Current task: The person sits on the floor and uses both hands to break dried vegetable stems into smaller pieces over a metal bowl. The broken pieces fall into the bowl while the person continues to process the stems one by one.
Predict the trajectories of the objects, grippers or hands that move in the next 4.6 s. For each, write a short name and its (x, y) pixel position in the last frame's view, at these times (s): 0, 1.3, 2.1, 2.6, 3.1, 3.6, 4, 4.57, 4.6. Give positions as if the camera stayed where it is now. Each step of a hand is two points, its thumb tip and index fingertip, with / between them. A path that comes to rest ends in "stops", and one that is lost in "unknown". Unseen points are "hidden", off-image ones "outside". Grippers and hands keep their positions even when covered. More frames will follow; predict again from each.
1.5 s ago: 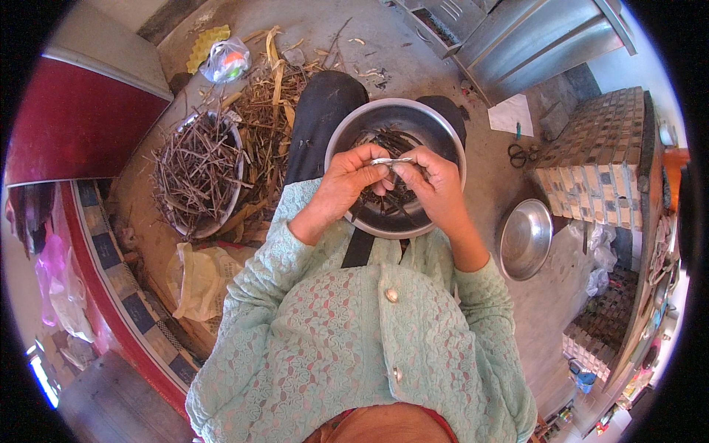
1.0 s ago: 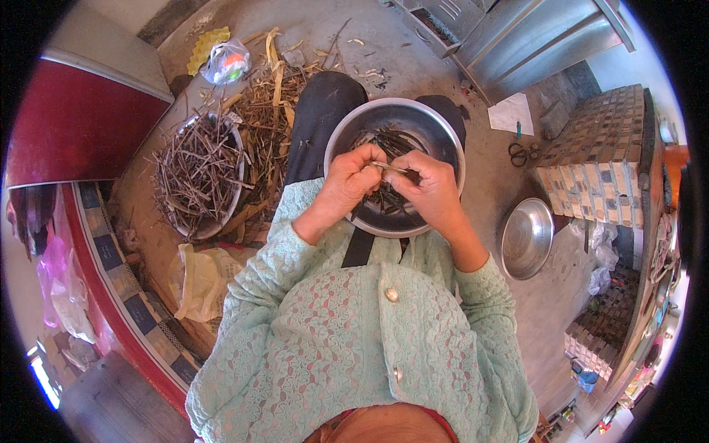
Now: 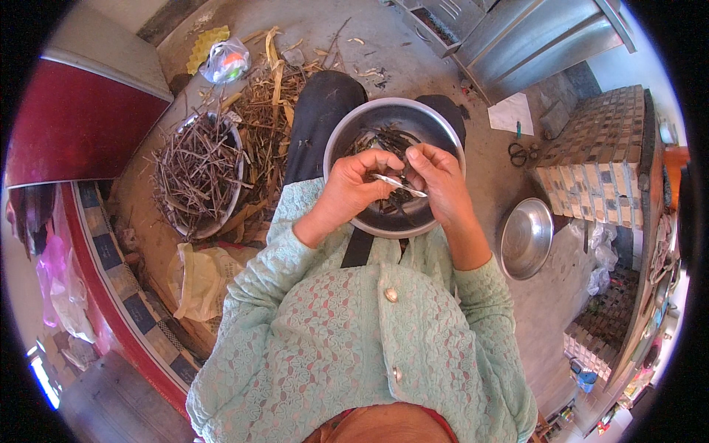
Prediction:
dried dark bean pod: (399, 185) (380, 171) (383, 170) (382, 178) (379, 172) (373, 174) (374, 175) (382, 167) (382, 166)
left hand: (392, 182)/(399, 169) (380, 171)/(387, 159) (388, 172)/(389, 170) (380, 174)/(382, 173) (383, 169)/(387, 167) (378, 174)/(377, 174) (378, 176)/(375, 176) (379, 165)/(382, 164) (379, 164)/(382, 163)
right hand: (413, 149)/(405, 160) (392, 170)/(394, 176) (392, 176)/(398, 179) (391, 175)/(391, 192) (393, 175)/(402, 170) (389, 180)/(392, 169) (389, 178)/(392, 173) (405, 169)/(406, 165) (405, 169)/(407, 165)

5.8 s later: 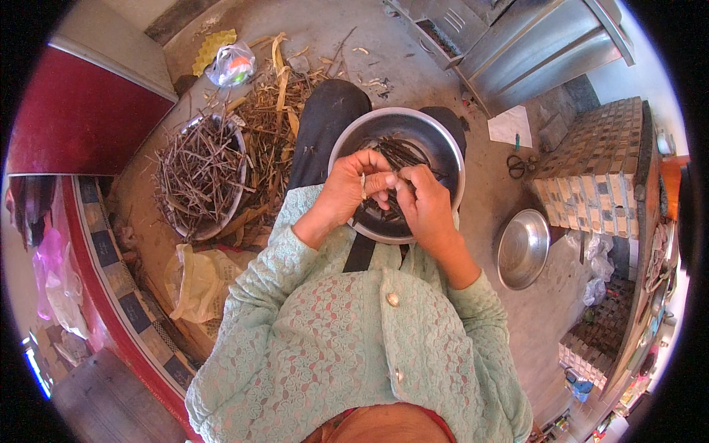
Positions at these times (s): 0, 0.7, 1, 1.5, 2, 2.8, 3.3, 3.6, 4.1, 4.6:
dried dark bean pod: (383, 179) (389, 176) (388, 178) (390, 173) (376, 182) (381, 175) (380, 176) (368, 189) (274, 185) hidden
left hand: (392, 177)/(390, 174) (389, 182)/(391, 171) (391, 184)/(391, 173) (385, 185)/(389, 183) (376, 190)/(383, 185) (386, 185)/(389, 172) (380, 188)/(381, 183) (384, 193)/(390, 175) (303, 176)/(304, 167) (270, 166)/(258, 141)
right hand: (400, 184)/(405, 178) (410, 177)/(414, 171) (405, 180)/(408, 174) (396, 184)/(406, 180) (386, 190)/(394, 184) (390, 191)/(401, 186) (390, 192)/(398, 179) (393, 192)/(394, 163) (390, 163)/(381, 134) (406, 197)/(408, 196)

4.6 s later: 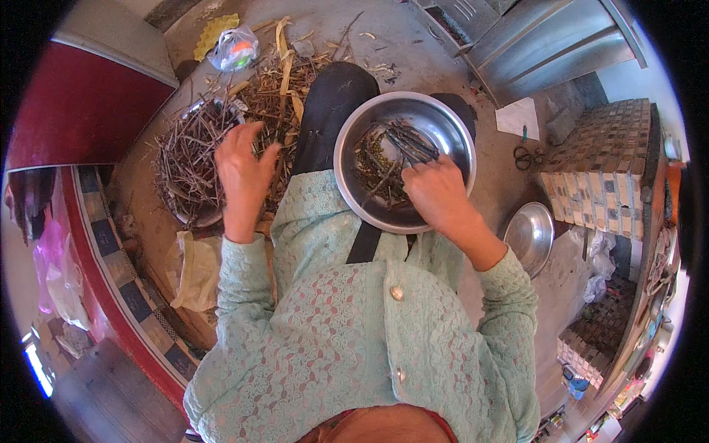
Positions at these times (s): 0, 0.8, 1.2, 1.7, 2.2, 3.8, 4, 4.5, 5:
dried dark bean pod: (410, 162) (405, 173) (400, 177) (398, 178) (398, 179) (397, 189) stops
left hand: (273, 151)/(261, 126) (403, 174)/(401, 164) (395, 172)/(393, 171) (396, 173)/(395, 174) (396, 173)/(389, 177) (391, 185)/(391, 184) (391, 185)/(389, 186) (388, 177)/(387, 178) (390, 177)/(385, 178)
right hand: (415, 185)/(416, 184) (407, 183)/(415, 179) (399, 188)/(403, 180) (399, 186)/(405, 181) (399, 185)/(407, 183) (394, 196)/(406, 191) (393, 195)/(406, 191) (398, 187)/(408, 180) (403, 189)/(413, 184)

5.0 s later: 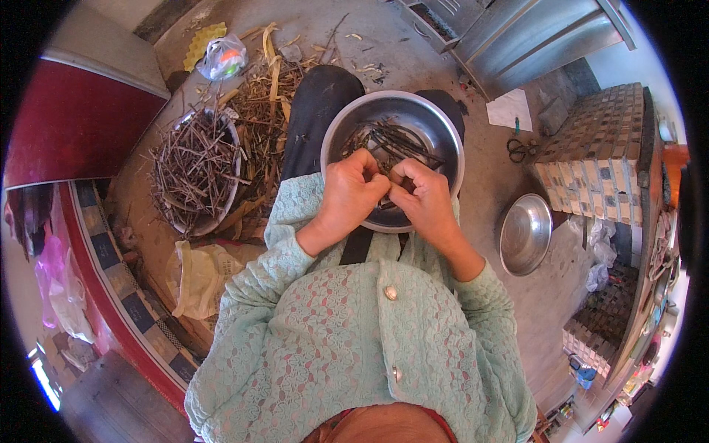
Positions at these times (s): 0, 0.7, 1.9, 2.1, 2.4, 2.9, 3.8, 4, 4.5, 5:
dried dark bean pod: (389, 185) (388, 183) (389, 178) (391, 177) (391, 182) (402, 197) (394, 188) (394, 189) (389, 199) (392, 185)
left hand: (378, 177)/(374, 178) (370, 167)/(364, 166) (384, 182)/(388, 182) (385, 182)/(385, 185) (384, 185)/(384, 189) (386, 179)/(387, 172) (386, 176)/(388, 170) (387, 179)/(387, 173) (380, 185)/(381, 182) (380, 171)/(381, 171)
right hand: (391, 188)/(401, 183) (398, 189)/(407, 182) (425, 170)/(421, 153) (407, 173)/(403, 165) (394, 182)/(398, 174) (401, 176)/(398, 175) (393, 183)/(401, 179) (392, 185)/(401, 182) (387, 193)/(393, 191) (395, 178)/(397, 178)

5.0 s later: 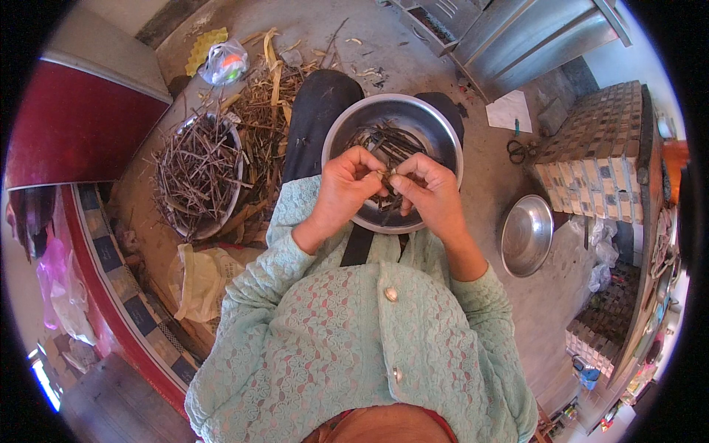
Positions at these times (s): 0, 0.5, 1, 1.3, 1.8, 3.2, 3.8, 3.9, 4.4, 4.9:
dried dark bean pod: (391, 186) (404, 194) (394, 198) (401, 192) (404, 181) (402, 173) (400, 168) (400, 168) stops
left hand: (380, 173)/(380, 172) (378, 171)/(380, 170) (382, 171)/(389, 165) (391, 177)/(398, 180) (397, 189)/(397, 188) (393, 176)/(398, 182) (389, 171)/(394, 179) (388, 170)/(393, 179) (386, 168)/(394, 177) (391, 178)/(396, 181)
right hand: (394, 179)/(397, 179) (412, 167)/(409, 171) (400, 174)/(395, 169) (421, 162)/(412, 157) (406, 175)/(408, 173) (404, 167)/(404, 172) (399, 174)/(399, 171) (399, 172)/(400, 171) (403, 173)/(405, 175) (409, 166)/(410, 172)

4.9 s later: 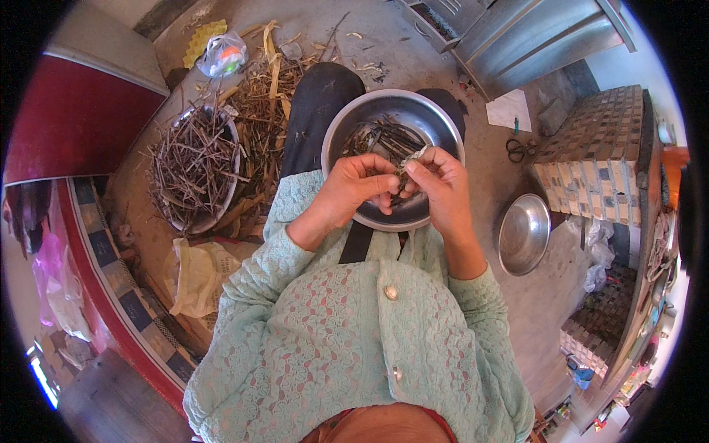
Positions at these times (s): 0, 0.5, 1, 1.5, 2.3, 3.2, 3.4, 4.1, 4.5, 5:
dried dark bean pod: (404, 169) (404, 169) (404, 169) (404, 169) (402, 163) (401, 168) (399, 168) (356, 128) (243, 120) hidden
left hand: (393, 175)/(397, 177) (392, 174)/(395, 178) (387, 172)/(396, 174) (388, 177)/(401, 176) (392, 169)/(397, 168) (384, 169)/(388, 162) (378, 167)/(385, 159) (349, 145)/(351, 142) (245, 137)/(247, 134) (281, 142)/(275, 126)
right hand: (411, 163)/(412, 169) (415, 160)/(410, 166) (416, 162)/(410, 164) (419, 161)/(411, 161) (402, 172)/(405, 164) (406, 172)/(407, 164) (407, 173)/(407, 163) (428, 154)/(424, 142) (384, 181)/(392, 174) (394, 173)/(397, 169)

